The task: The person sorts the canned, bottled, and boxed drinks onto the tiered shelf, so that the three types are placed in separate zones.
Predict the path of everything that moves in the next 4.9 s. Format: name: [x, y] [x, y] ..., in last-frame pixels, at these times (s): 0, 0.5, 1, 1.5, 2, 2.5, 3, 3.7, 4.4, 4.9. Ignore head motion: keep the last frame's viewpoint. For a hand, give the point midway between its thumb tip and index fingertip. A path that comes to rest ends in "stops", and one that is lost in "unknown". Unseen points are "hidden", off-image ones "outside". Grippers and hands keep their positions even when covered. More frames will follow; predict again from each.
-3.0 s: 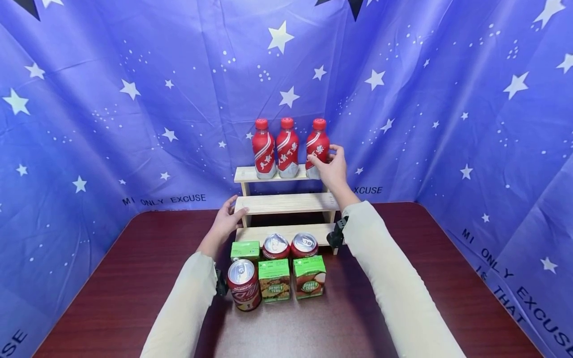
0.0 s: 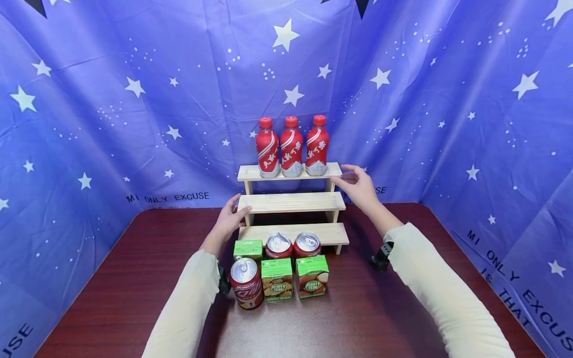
red cola can: [307, 249] [307, 249] [307, 249] [307, 249] [307, 249] [306, 248] [306, 248] [311, 247] [316, 236] [313, 219]
right hand: [341, 172] [339, 196] [336, 221] [326, 237] [314, 243] [310, 245] [306, 246] [310, 243] [319, 227] [315, 208]

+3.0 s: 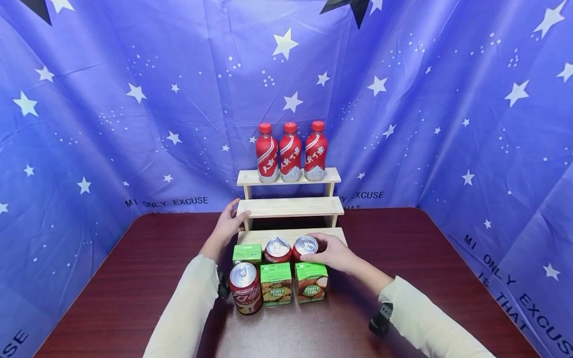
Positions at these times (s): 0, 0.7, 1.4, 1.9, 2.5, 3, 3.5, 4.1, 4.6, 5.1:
red cola can: [305, 252] [310, 251] [315, 239] [312, 223] [302, 203] [292, 197] [280, 198] [276, 195] stops
right hand: [305, 250] [310, 247] [318, 231] [314, 212] [305, 189] [295, 182] [283, 183] [277, 179] [278, 185] [275, 184]

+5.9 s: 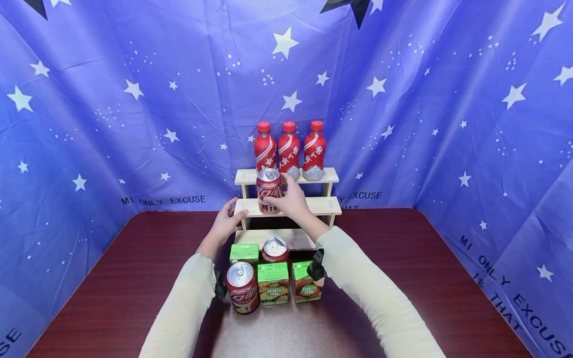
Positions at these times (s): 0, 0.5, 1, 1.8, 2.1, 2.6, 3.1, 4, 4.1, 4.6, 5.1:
red cola can with dark graphic: [275, 253] [275, 253] [275, 253] [275, 252] [275, 252] [276, 251] [280, 248] [287, 237] [287, 236] [293, 227] [299, 218]
right hand: [275, 185] [283, 199] [287, 234] [280, 250] [278, 251] [279, 253] [284, 247] [292, 229] [292, 227] [297, 217] [303, 207]

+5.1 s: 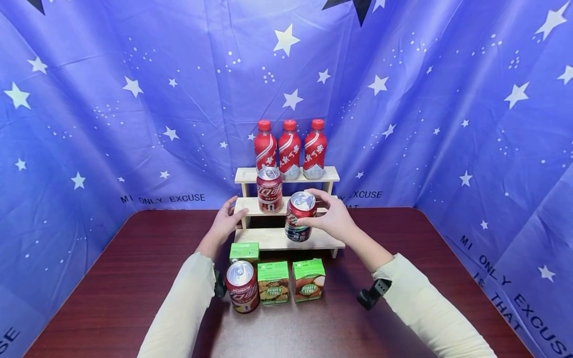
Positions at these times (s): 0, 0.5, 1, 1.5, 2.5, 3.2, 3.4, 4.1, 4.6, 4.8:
red cola can with dark graphic: [300, 217] [304, 206] [305, 197] [302, 191] [297, 190] stops
right hand: [304, 206] [308, 195] [308, 184] [305, 178] [301, 176] [302, 176] [303, 177] [312, 186] [296, 216] [283, 234]

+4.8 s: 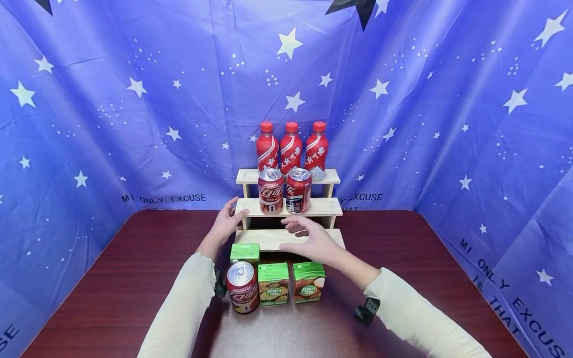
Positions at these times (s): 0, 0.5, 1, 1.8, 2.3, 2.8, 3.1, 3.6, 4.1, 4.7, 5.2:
red cola can with yellow graphic: [243, 287] [243, 287] [243, 287] [241, 288] [241, 291] [240, 283] [242, 277] [245, 267] [255, 256] [281, 240] [302, 227]
right hand: [284, 234] [254, 267] [240, 279] [238, 286] [237, 289] [236, 278] [237, 269] [242, 259] [254, 246] [282, 229] [304, 215]

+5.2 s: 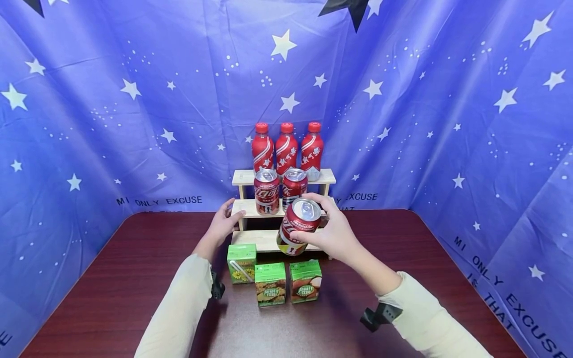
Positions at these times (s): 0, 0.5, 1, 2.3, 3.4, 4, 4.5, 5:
red cola can with yellow graphic: [298, 227] [316, 213] [328, 203] [327, 192] [321, 190] stops
right hand: [300, 215] [318, 202] [330, 191] [327, 180] [324, 176] [324, 174] [325, 173] [330, 178]

